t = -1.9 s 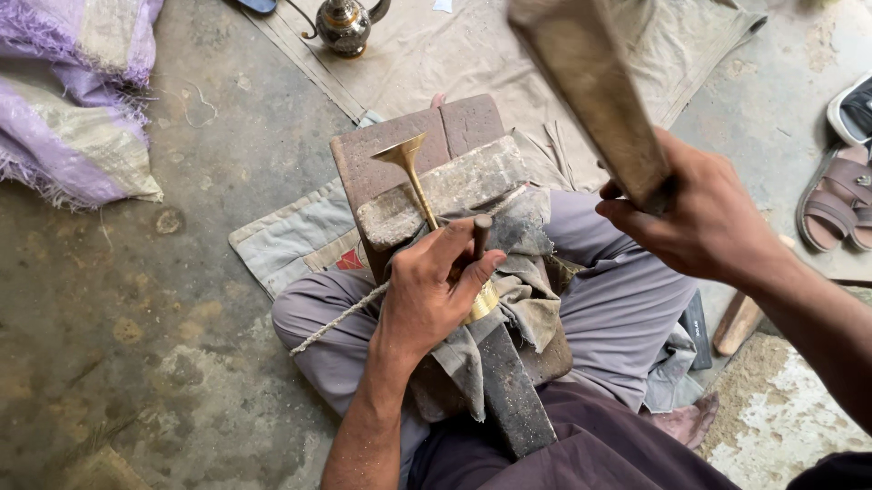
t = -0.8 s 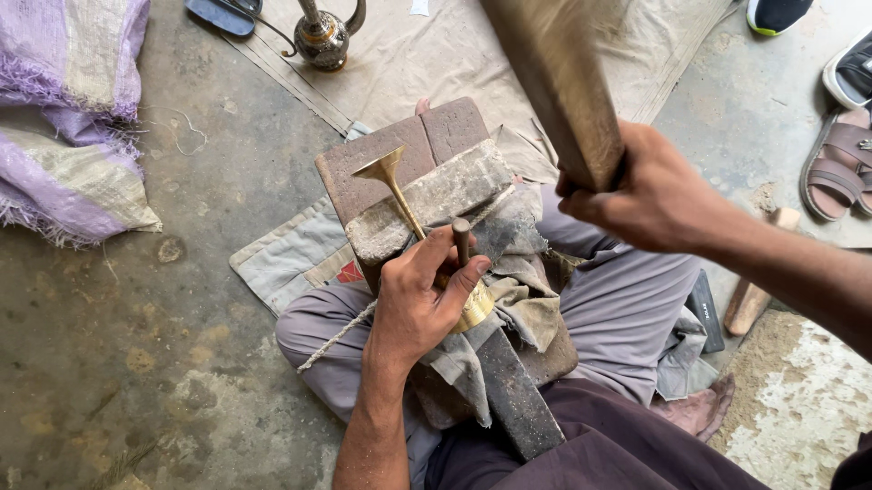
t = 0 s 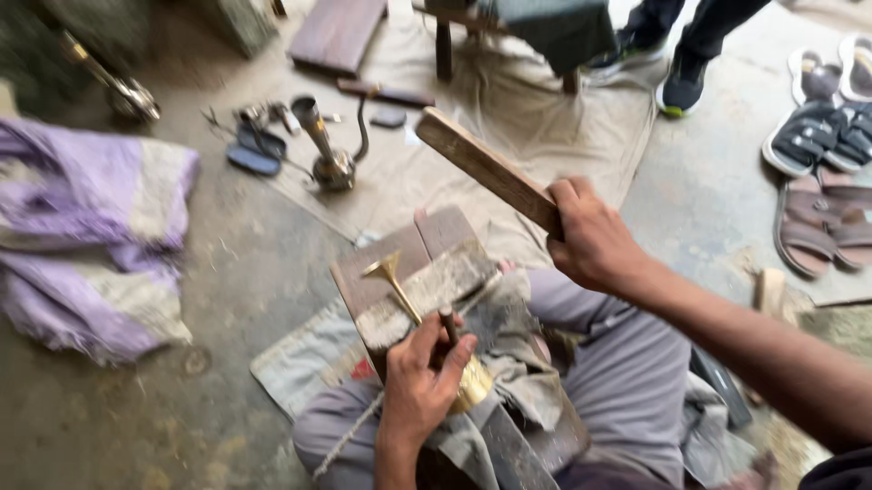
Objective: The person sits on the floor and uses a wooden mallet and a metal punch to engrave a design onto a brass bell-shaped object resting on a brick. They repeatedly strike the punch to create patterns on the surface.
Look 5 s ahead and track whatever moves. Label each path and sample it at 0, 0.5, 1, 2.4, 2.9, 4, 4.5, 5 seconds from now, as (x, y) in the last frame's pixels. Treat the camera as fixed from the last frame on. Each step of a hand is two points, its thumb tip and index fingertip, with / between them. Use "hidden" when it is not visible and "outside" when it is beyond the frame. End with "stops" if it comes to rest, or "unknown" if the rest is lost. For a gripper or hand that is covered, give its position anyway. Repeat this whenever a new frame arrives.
wooden mallet stick: (501, 177) (521, 212) (502, 217) (638, 260) (533, 227) (499, 274) (495, 271) (488, 283)
metal punch: (450, 331) (440, 322) (440, 319) (402, 337) (448, 338) (446, 340) (440, 343) (439, 346)
left hand: (469, 337)/(456, 323) (458, 329)/(448, 317) (458, 326)/(449, 308) (429, 344)/(404, 316) (470, 346)/(453, 328) (470, 346)/(457, 333) (463, 350)/(452, 336) (461, 350)/(447, 339)
right hand: (552, 234)/(542, 193) (542, 198)/(494, 161) (520, 220)/(485, 174) (608, 311)/(620, 281) (548, 298)/(560, 262) (559, 286)/(532, 263) (556, 270)/(536, 250) (558, 282)/(525, 257)

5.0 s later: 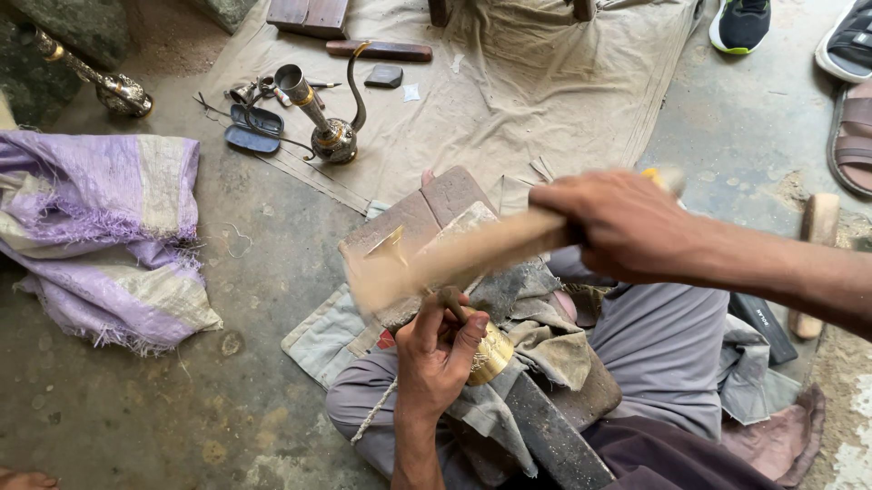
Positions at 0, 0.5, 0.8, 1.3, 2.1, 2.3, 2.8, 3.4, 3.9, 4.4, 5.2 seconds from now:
wooden mallet stick: (504, 242) (490, 242) (490, 244) (480, 282) (440, 253) (462, 267) (426, 242) (476, 269) (441, 263) (446, 254) (448, 176)
metal punch: (459, 312) (458, 312) (433, 323) (447, 328) (443, 326) (443, 325) (447, 326) (449, 327) (449, 328) (449, 330) (437, 301)
left hand: (481, 314)/(467, 304) (481, 317)/(468, 302) (462, 323)/(451, 309) (470, 327)/(458, 316) (467, 328)/(454, 313) (470, 329)/(458, 313) (472, 328)/(461, 315) (473, 331)/(463, 315) (476, 332)/(463, 315) (473, 335)/(463, 319) (460, 304)/(447, 288)
right hand: (580, 233)/(542, 210) (567, 246)/(547, 227) (556, 269)/(551, 231) (555, 276)/(540, 253) (524, 260)/(520, 229) (527, 271)/(531, 243) (515, 266)/(513, 223) (539, 278)/(550, 246) (520, 265)/(495, 226) (534, 269)/(519, 244) (526, 235)/(538, 198)

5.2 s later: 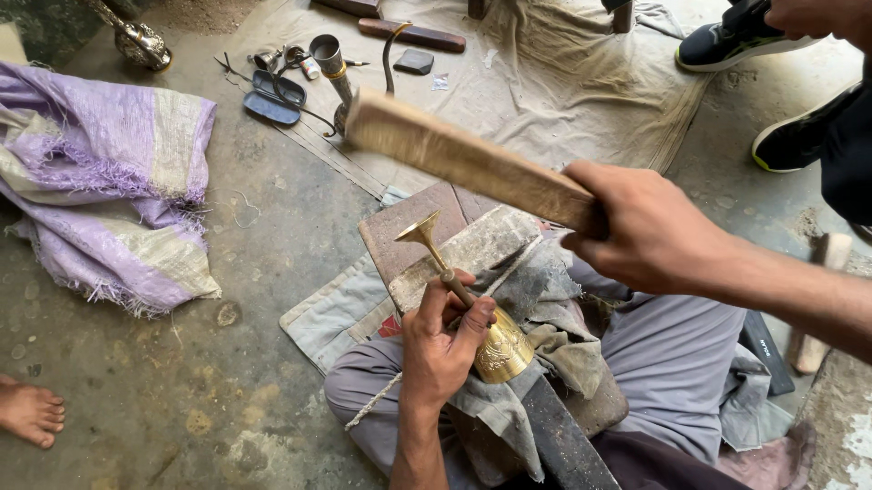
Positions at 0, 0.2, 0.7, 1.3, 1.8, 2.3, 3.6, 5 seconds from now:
wooden mallet stick: (490, 167) (469, 173) (514, 226) (483, 214) (473, 231) (444, 188) (515, 228) (437, 169)
metal punch: (463, 294) (464, 290) (470, 289) (466, 293) (464, 297) (466, 297) (470, 302) (460, 311)
left hand: (487, 300)/(475, 282) (490, 300)/(478, 284) (492, 295)/(481, 279) (491, 304)/(481, 287) (490, 308)/(480, 290) (492, 309)/(483, 289) (495, 316)/(481, 297) (488, 317)/(470, 312)
right hand: (564, 238)/(580, 202) (549, 243)/(532, 187) (590, 209)/(559, 197) (566, 217)/(543, 207) (561, 201)/(546, 204) (543, 218)/(534, 202) (578, 193)/(566, 191) (533, 216)/(530, 193)

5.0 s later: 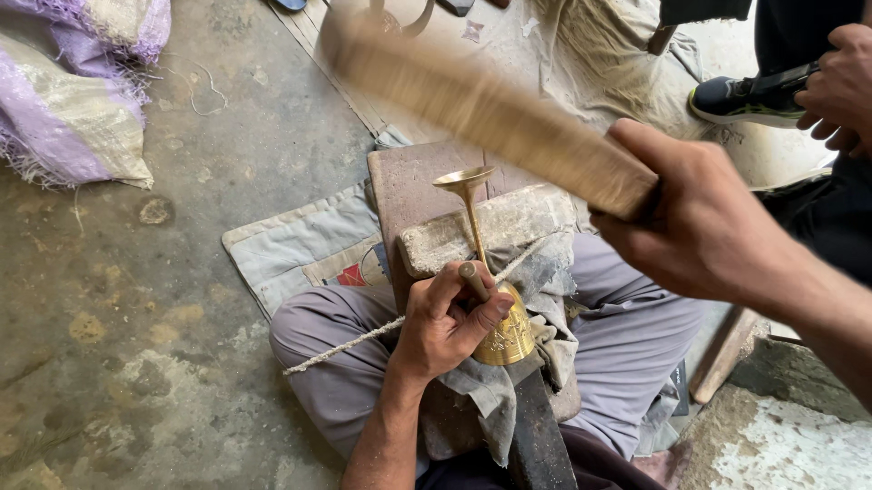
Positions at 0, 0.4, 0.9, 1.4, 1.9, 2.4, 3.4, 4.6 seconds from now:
wooden mallet stick: (511, 125) (553, 225) (554, 231) (553, 235) (559, 228) (612, 160) (588, 234) (378, 138)
metal punch: (478, 286) (479, 289) (480, 295) (480, 298) (474, 294) (397, 293) (456, 290) (419, 281)
left hand: (508, 299)/(488, 290) (507, 307)/(490, 273) (504, 304)/(486, 296) (504, 306)/(486, 297) (503, 308)/(487, 297) (426, 295)/(401, 281) (475, 280)/(451, 278) (437, 277)/(418, 268)
right hand: (600, 210)/(606, 186) (630, 200)/(630, 199) (628, 203)/(632, 207) (635, 201)/(632, 209) (642, 208)/(638, 205) (659, 271)/(675, 207) (634, 227)/(633, 197) (434, 160)/(458, 148)

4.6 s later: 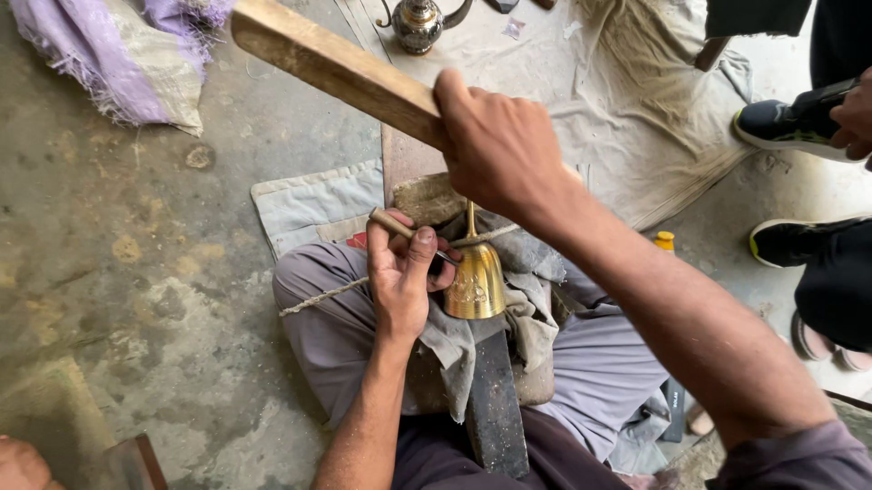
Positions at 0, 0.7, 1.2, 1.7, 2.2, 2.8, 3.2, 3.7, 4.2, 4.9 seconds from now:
wooden mallet stick: (388, 93) (476, 114) (441, 136) (475, 141) (526, 177) (552, 182) (573, 190) (637, 202) (624, 165) (651, 228)
metal punch: (409, 234) (422, 232) (427, 235) (435, 240) (444, 256) (452, 254) (460, 258) (471, 256) (475, 244) (493, 255)
left hand: (425, 232)/(412, 224) (434, 230)/(430, 225) (443, 236)/(438, 226) (450, 243)/(448, 237) (456, 256)/(456, 249) (470, 256)/(466, 255) (481, 260)/(469, 258) (490, 268)/(484, 255) (499, 259)/(485, 253) (515, 271)/(498, 255)
right hand: (437, 121)/(461, 112) (460, 107)/(499, 86) (501, 97)/(502, 84) (567, 138)/(559, 104) (609, 152)/(570, 111) (657, 173)/(624, 130) (698, 191)/(661, 140) (739, 199)/(718, 159) (712, 215)/(727, 172) (726, 244)/(712, 202)

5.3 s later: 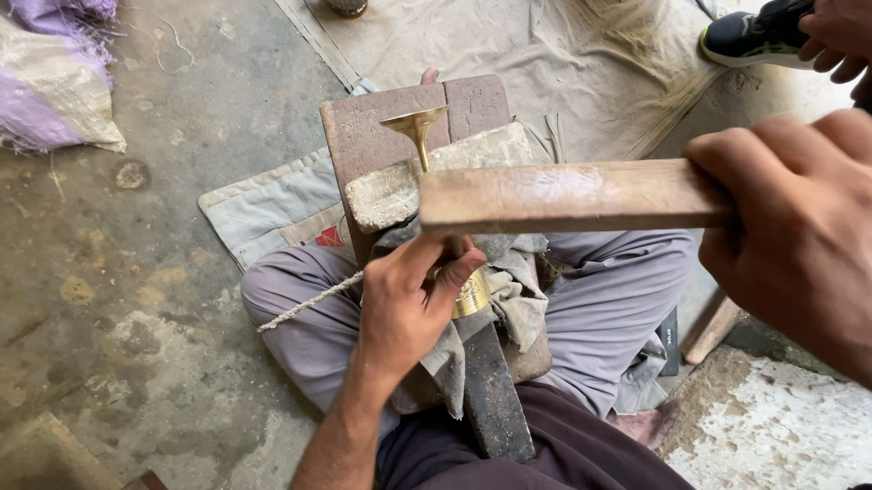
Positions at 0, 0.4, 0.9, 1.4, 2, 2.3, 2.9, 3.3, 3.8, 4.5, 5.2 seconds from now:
wooden mallet stick: (627, 195) (604, 233) (607, 256) (639, 202) (647, 202) (643, 223) (666, 155) (656, 154) (619, 220) (594, 190) (634, 237)
metal punch: (456, 249) (457, 253) (457, 258) (457, 262) (480, 244) (476, 257) (495, 241) (500, 239) (503, 242) (510, 231) (487, 246)
left hand: (478, 258)/(462, 245) (452, 278)/(443, 265) (465, 282)/(447, 271) (481, 266)/(465, 244) (501, 259)/(485, 234) (504, 261)/(478, 253) (511, 260)/(491, 243) (512, 261)/(492, 247) (519, 259)/(497, 238) (521, 259)/(494, 244) (497, 265)/(487, 252)
right hand: (701, 197)/(703, 157) (711, 235)/(691, 190) (711, 248)/(705, 198) (697, 230)/(711, 181) (671, 225)/(692, 192) (701, 232)/(693, 204) (678, 238)/(681, 203) (651, 245)/(666, 209) (673, 228)/(666, 211) (638, 225)/(643, 211) (643, 270)/(657, 249)

